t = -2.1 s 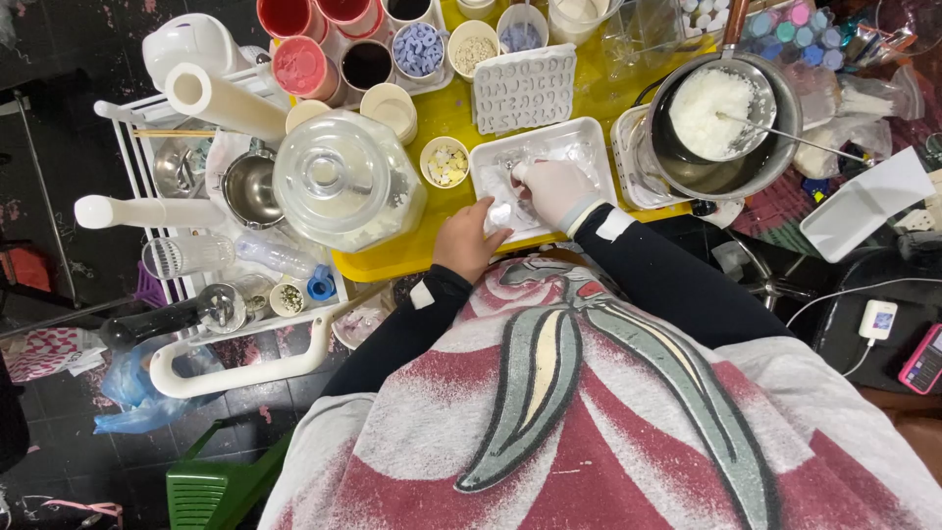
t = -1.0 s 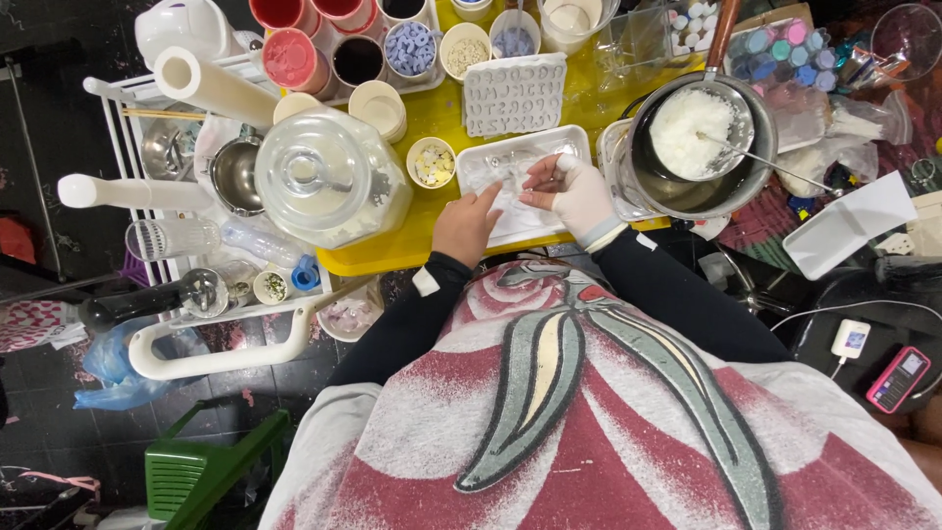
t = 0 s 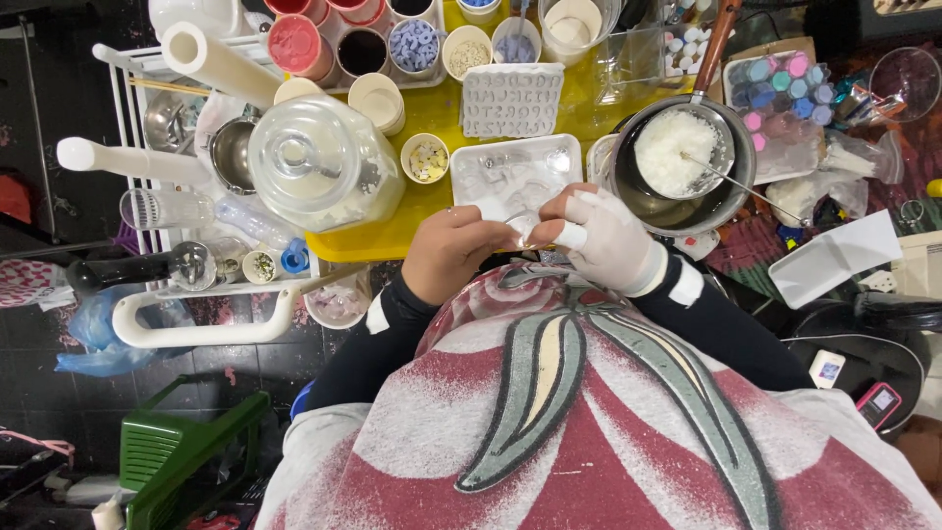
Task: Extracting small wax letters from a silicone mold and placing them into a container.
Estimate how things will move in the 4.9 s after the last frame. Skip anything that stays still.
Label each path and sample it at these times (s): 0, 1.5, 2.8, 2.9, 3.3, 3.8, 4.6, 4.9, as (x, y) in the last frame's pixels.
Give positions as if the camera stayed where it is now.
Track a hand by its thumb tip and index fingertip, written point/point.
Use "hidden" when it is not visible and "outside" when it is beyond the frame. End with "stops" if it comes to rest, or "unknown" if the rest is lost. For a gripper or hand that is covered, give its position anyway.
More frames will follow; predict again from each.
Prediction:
small clear plastic tealight cup: (508, 230) hidden (528, 236) stops
left hand: (504, 246)/(512, 234) (544, 243)/(555, 246) (550, 246)/(551, 234) (554, 249)/(552, 232) (557, 258)/(558, 231) (485, 184)/(556, 228) stops
right hand: (550, 241)/(537, 236) (560, 254)/(541, 242) (560, 248)/(567, 246) (556, 256)/(567, 243) (566, 266)/(584, 237) (575, 242)/(602, 233) (539, 235)/(561, 245) (537, 233)/(557, 240)

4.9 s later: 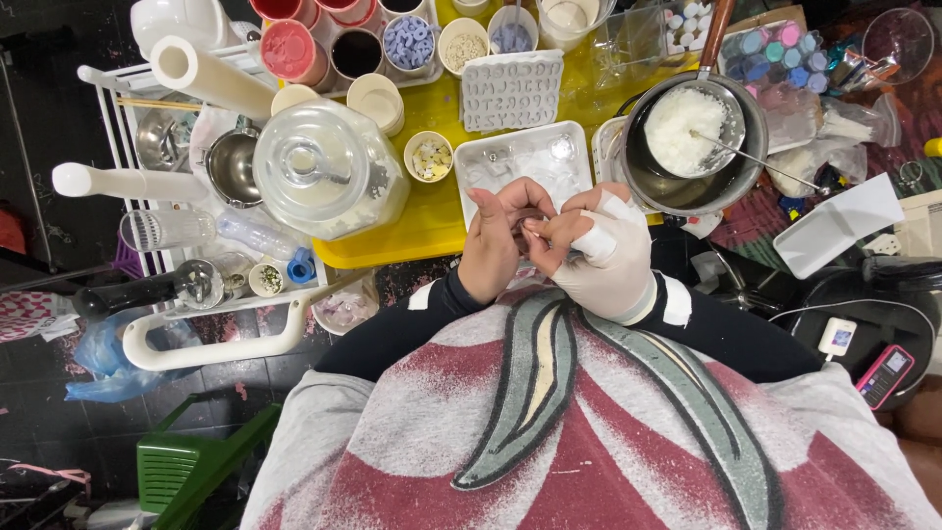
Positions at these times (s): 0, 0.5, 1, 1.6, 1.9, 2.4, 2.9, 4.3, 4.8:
small clear plastic tealight cup: (525, 228) (526, 226) (523, 227) (522, 224) (529, 226) (533, 228) (520, 224) (521, 165) (522, 154)
left hand: (470, 190)/(547, 218) (471, 190)/(545, 218) (473, 190)/(541, 218) (476, 183)/(541, 217) (477, 179)/(544, 223) (486, 180)/(548, 222) (471, 178)/(538, 199) (436, 222)/(454, 233) (436, 225)/(451, 236)
right hand: (530, 231)/(549, 238) (527, 232)/(551, 244) (526, 236)/(551, 241) (529, 243)/(547, 231) (543, 255)/(555, 221) (534, 247)/(540, 234) (517, 258)/(519, 197) (510, 175)/(521, 161) (513, 179)/(521, 171)

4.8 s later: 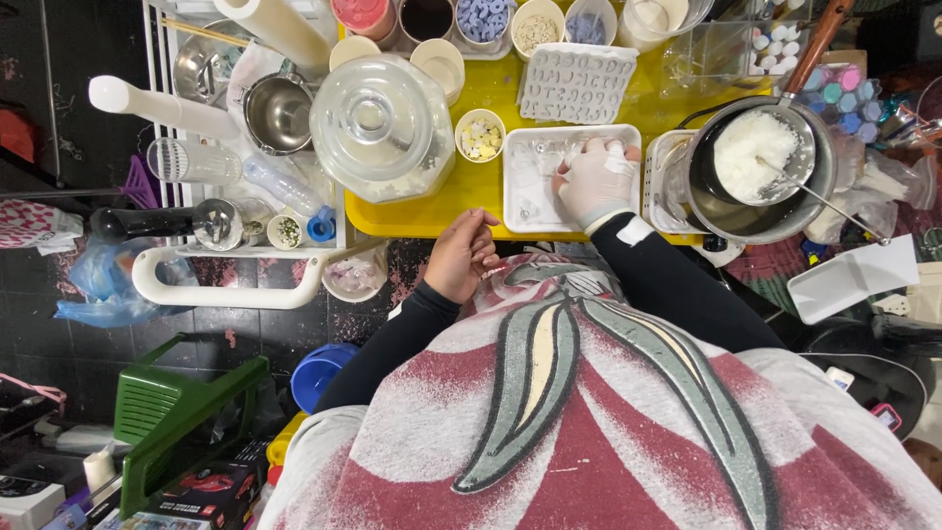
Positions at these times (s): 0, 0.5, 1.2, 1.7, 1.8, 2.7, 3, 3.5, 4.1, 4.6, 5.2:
small clear plastic tealight cup: (570, 156) hidden hidden hidden hidden (608, 155) stops
tiny white adhesive dot: hidden hidden hidden hidden (523, 183) (536, 199) (553, 216) (568, 215) (558, 215) (567, 226) (586, 222)
left hand: (476, 212)/(490, 225) (465, 220)/(475, 235) (453, 223)/(463, 238) (486, 204)/(498, 216) (501, 193)/(512, 206) (522, 195)/(527, 201) (472, 165)/(485, 171) (541, 198)/(563, 210) (555, 221)/(553, 225) (557, 233)/(561, 228) (521, 214)/(515, 232)
right hand: (556, 180)/(565, 173) (483, 142)/(485, 130) (478, 133)/(478, 126) (518, 169)/(522, 162) (529, 182)/(533, 177) (549, 221)/(553, 218) (555, 223)/(569, 214) (574, 211)/(585, 219) (578, 228)/(574, 213) (580, 235)/(576, 226) (592, 229)/(590, 224)

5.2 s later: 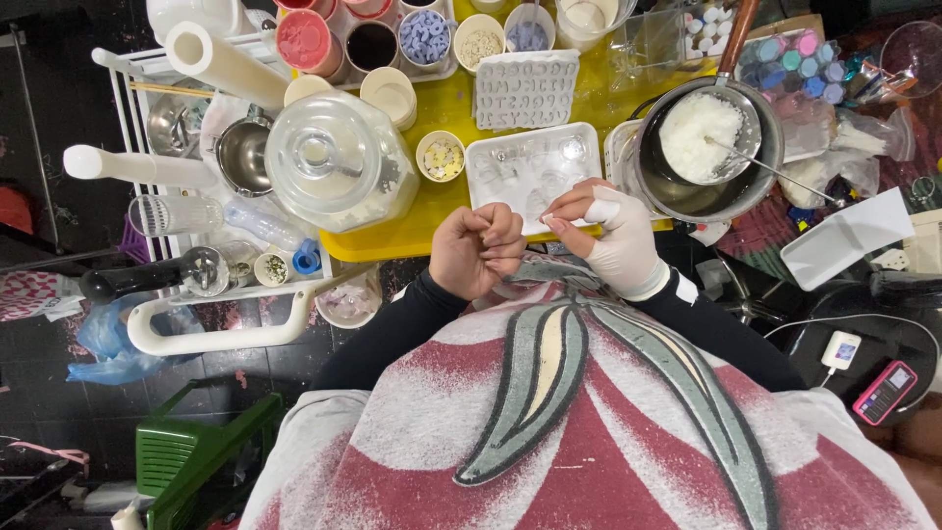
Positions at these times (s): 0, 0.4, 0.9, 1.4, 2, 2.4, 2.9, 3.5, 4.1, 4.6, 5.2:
small clear plastic tealight cup: (542, 196) (542, 196) (542, 196) (542, 196) (523, 222) (523, 231) (536, 238) (539, 239) (541, 242) (542, 227) (549, 219)
left hand: (484, 219)/(481, 237) (497, 201)/(524, 201) (478, 184)/(483, 184) (481, 184)/(476, 188) (512, 240)/(511, 231) (522, 250)/(511, 181) (543, 270)/(555, 219) (551, 273)/(560, 214) (549, 282)/(561, 218) (550, 262)/(557, 208) (555, 249)/(561, 199)
right hand: (553, 225)/(551, 220) (555, 222)/(555, 216) (568, 227)/(567, 225) (567, 232)/(568, 230) (544, 260)/(546, 251) (551, 264)/(550, 253) (563, 249)/(570, 240) (559, 253)/(556, 242) (555, 260)/(555, 249) (573, 238)/(576, 227) (561, 237)/(562, 224)

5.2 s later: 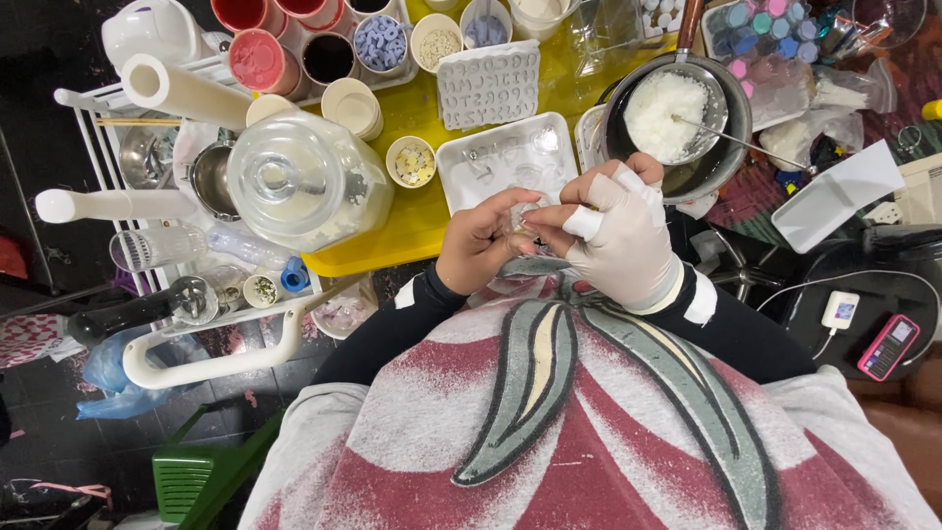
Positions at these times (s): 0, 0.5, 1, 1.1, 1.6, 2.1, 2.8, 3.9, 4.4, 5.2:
small clear plastic tealight cup: (525, 216) (524, 216) (522, 216) (522, 216) (521, 216) (489, 179) (454, 205) (418, 243) (430, 238) (456, 222)
left hand: (535, 246)/(535, 195) (534, 245)/(535, 194) (532, 245)/(532, 194) (533, 246)/(533, 195) (532, 245)/(532, 194) (463, 176)/(512, 169) (432, 185)/(479, 195) (403, 222)/(437, 239) (415, 216)/(450, 235) (446, 192)/(467, 217)
right hand: (535, 235)/(533, 223) (528, 236)/(530, 221) (526, 234)/(528, 217) (526, 233)/(527, 218) (528, 235)/(527, 221) (537, 219)/(545, 205) (511, 189)/(516, 182) (497, 160)/(503, 144) (497, 156)/(502, 150) (514, 221)/(515, 216)

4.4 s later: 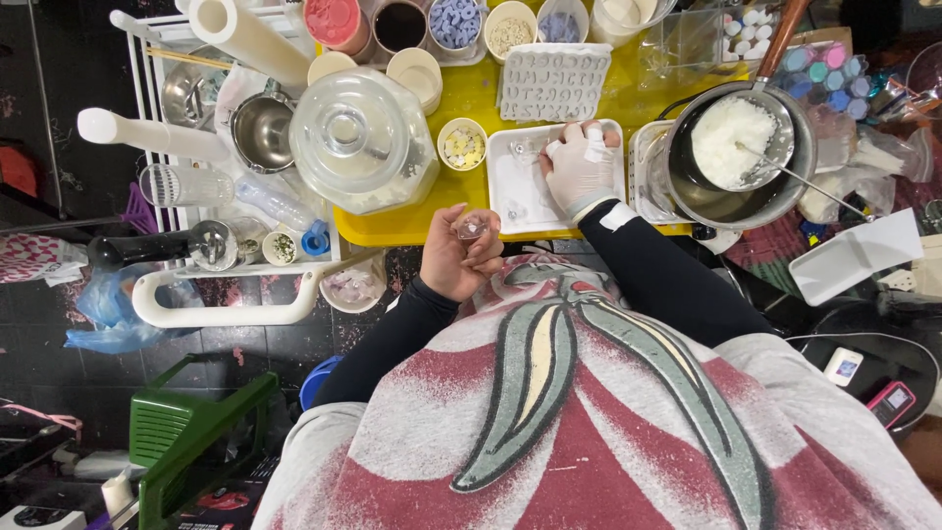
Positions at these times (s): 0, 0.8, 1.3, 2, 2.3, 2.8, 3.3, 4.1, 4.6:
small clear plastic tealight cup: (469, 228) (499, 217) (514, 214) (471, 232) (469, 232) (474, 228) (491, 208) (507, 209) (508, 210)
left hand: (459, 204)/(491, 229) (494, 185)/(511, 214) (506, 188)/(525, 215) (461, 208)/(487, 231) (459, 208)/(487, 231) (467, 203)/(493, 227) (480, 181)/(505, 212) (492, 183)/(519, 210) (494, 186)/(522, 211)
right hand: (543, 158)/(548, 153) (561, 227)/(561, 221) (559, 225)/(576, 212) (534, 152)/(544, 150) (531, 156)/(539, 154) (537, 163)/(541, 161) (551, 209)/(552, 203) (553, 214)/(563, 198) (554, 206)/(558, 197)

